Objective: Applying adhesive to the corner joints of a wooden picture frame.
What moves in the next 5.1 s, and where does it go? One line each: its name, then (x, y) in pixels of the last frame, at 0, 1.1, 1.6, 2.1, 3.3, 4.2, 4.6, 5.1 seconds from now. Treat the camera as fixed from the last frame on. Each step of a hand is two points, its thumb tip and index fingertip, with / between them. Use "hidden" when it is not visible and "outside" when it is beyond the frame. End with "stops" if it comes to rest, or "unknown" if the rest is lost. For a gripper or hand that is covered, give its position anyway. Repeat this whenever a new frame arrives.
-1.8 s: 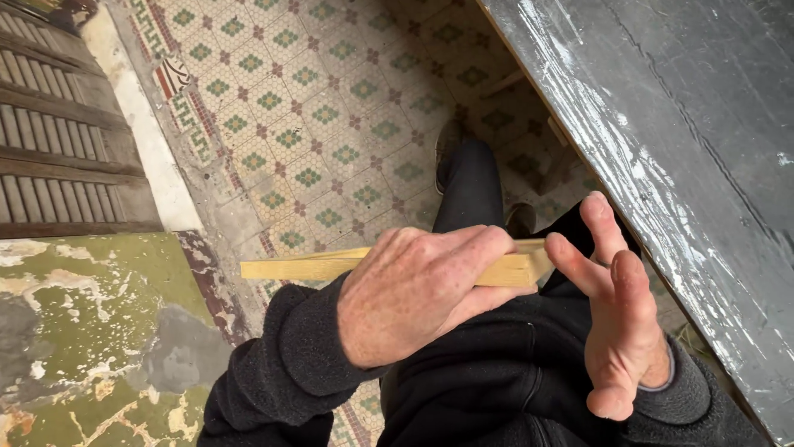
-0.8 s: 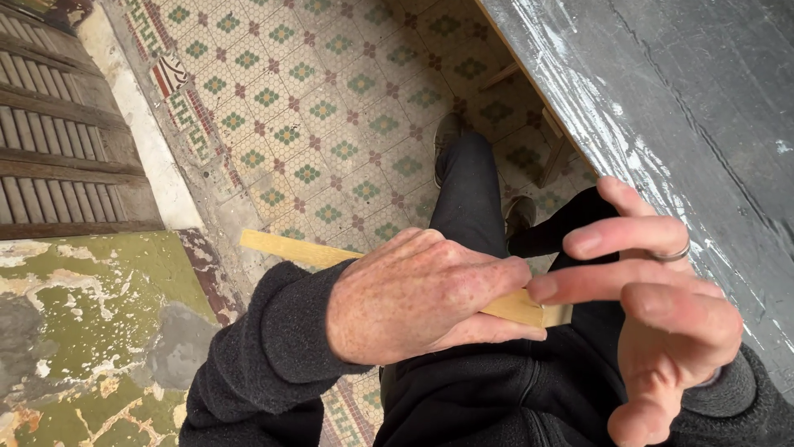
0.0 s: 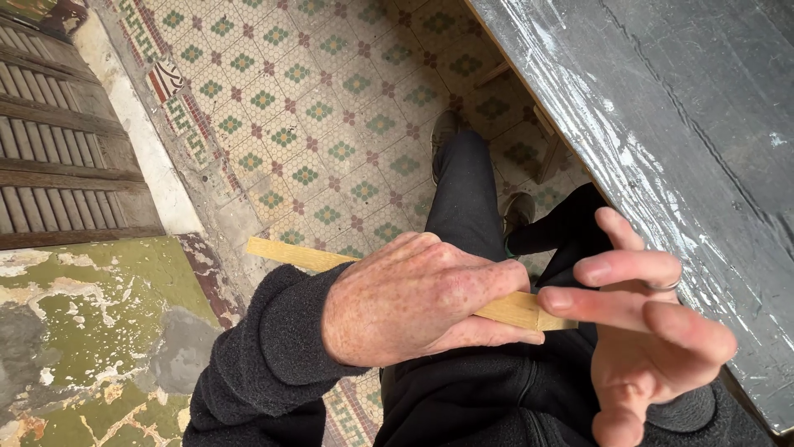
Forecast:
light wooden picture frame: (403, 283) (383, 274) (423, 262) (475, 210) (436, 140) (463, 151) (474, 147) (484, 149)
left hand: (527, 347)/(496, 301) (522, 338)/(493, 296) (525, 302)/(509, 261) (483, 243)/(479, 197) (522, 265)/(533, 230) (526, 283)/(533, 256) (522, 283)/(534, 259) (526, 289)/(531, 266)
right hand: (622, 436)/(660, 297) (595, 428)/(624, 334) (567, 418)/(662, 331) (663, 402)/(665, 284) (631, 418)/(601, 241) (662, 393)/(581, 246) (588, 365)/(630, 242) (584, 377)/(628, 268)

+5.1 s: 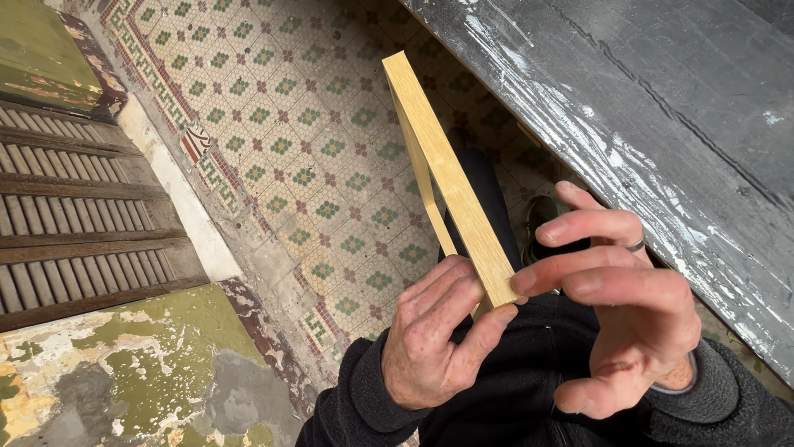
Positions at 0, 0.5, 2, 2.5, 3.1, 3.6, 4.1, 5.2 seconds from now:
light wooden picture frame: (447, 184) (458, 189) (471, 199) (465, 200) (452, 221) (453, 221) (487, 221) (461, 212)
left hand: (509, 306)/(509, 284) (517, 308)/(521, 290) (522, 323)/(528, 305) (523, 324)/(531, 303) (519, 322)/(512, 300) (518, 327)/(511, 303) (530, 340)/(536, 320) (475, 288)/(490, 269)
right hand: (565, 385)/(586, 276) (595, 398)/(635, 302) (619, 413)/(649, 310) (625, 414)/(591, 298) (655, 443)/(549, 278) outside/(534, 289) (715, 439)/(552, 289) outside/(597, 312)

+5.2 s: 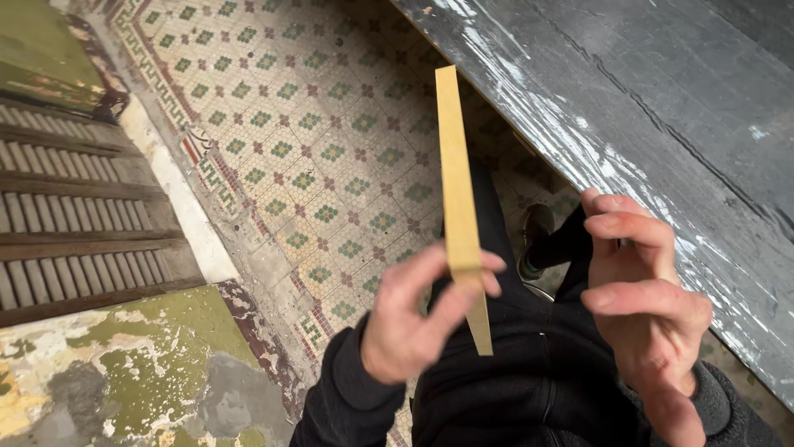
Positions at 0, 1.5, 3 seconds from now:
light wooden picture frame: (462, 209) (371, 215) (376, 273)
left hand: (472, 282)/(488, 265) (526, 252)/(517, 215) (466, 299)/(453, 240)
right hand: (712, 446)/(589, 311) (576, 404)/(552, 242) (545, 422)/(498, 281)

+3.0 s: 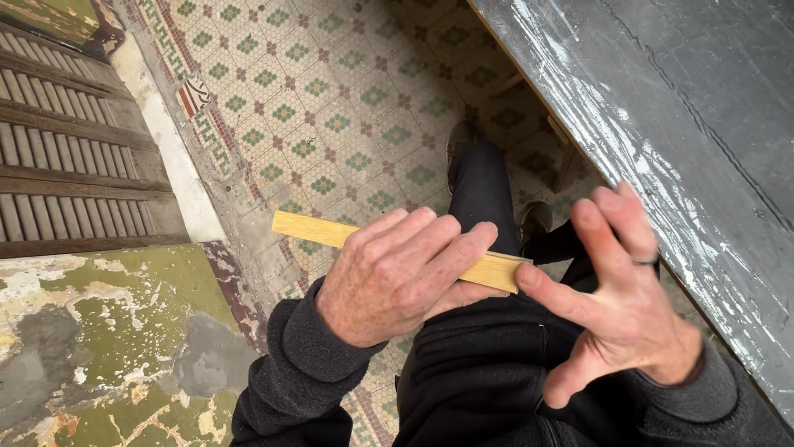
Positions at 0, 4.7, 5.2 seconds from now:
light wooden picture frame: (397, 248) (433, 261) (451, 267)
left hand: (489, 285)/(486, 222) (557, 262)/(520, 210) (529, 266)/(508, 226)

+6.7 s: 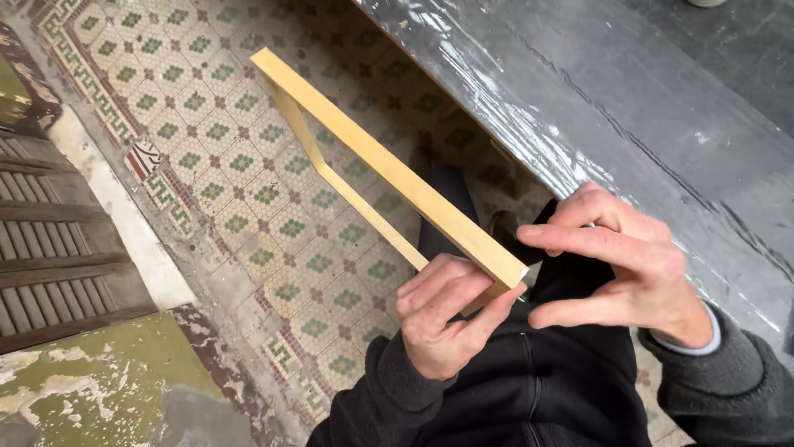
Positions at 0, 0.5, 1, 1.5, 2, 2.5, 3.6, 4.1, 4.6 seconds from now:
light wooden picture frame: (382, 184) (401, 188) (391, 203) (328, 310) (341, 312) (357, 314) (366, 285) (308, 230) (317, 201)
left hand: (511, 286)/(499, 271) (527, 293)/(513, 279) (474, 286)/(462, 275) (406, 296)/(382, 249) (441, 313)/(423, 252) (459, 339)/(443, 278) (371, 284)/(369, 259) (268, 230)/(307, 199) (311, 186)/(307, 146)
right hand: (532, 320)/(533, 230) (530, 358)/(533, 264) (553, 374)/(548, 295) (509, 378)/(439, 260) (569, 419)/(488, 296) (544, 418)/(503, 291) (549, 361)/(567, 254) (535, 298)/(522, 224) (555, 284)/(538, 217)

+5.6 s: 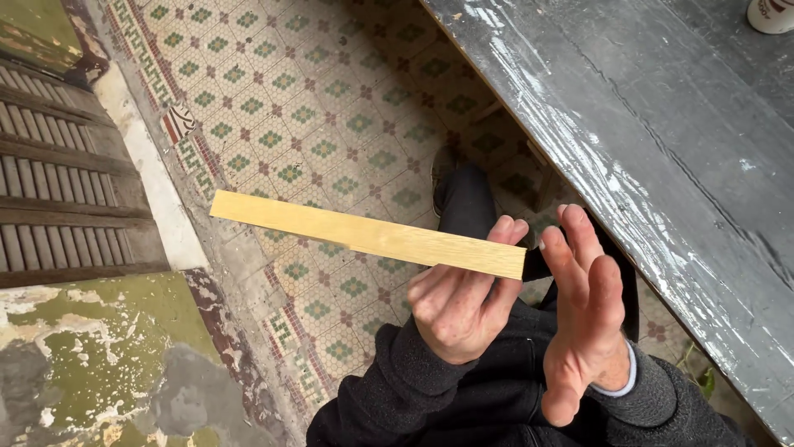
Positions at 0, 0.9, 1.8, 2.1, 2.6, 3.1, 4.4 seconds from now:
light wooden picture frame: (367, 236) (376, 229) (386, 207) (373, 225) (359, 291) (367, 296) (372, 296)
left hand: (507, 247)/(504, 213) (511, 252)/(507, 221) (482, 261)/(491, 235) (409, 253)/(391, 212) (455, 305)/(436, 241) (463, 313)/(440, 247) (468, 321)/(451, 261)
right hand: (563, 418)/(608, 257) (590, 432)/(644, 265) (635, 414)/(639, 241) (621, 382)/(574, 221) (585, 416)/(553, 259) (590, 427)/(568, 277) (588, 444)/(589, 289)

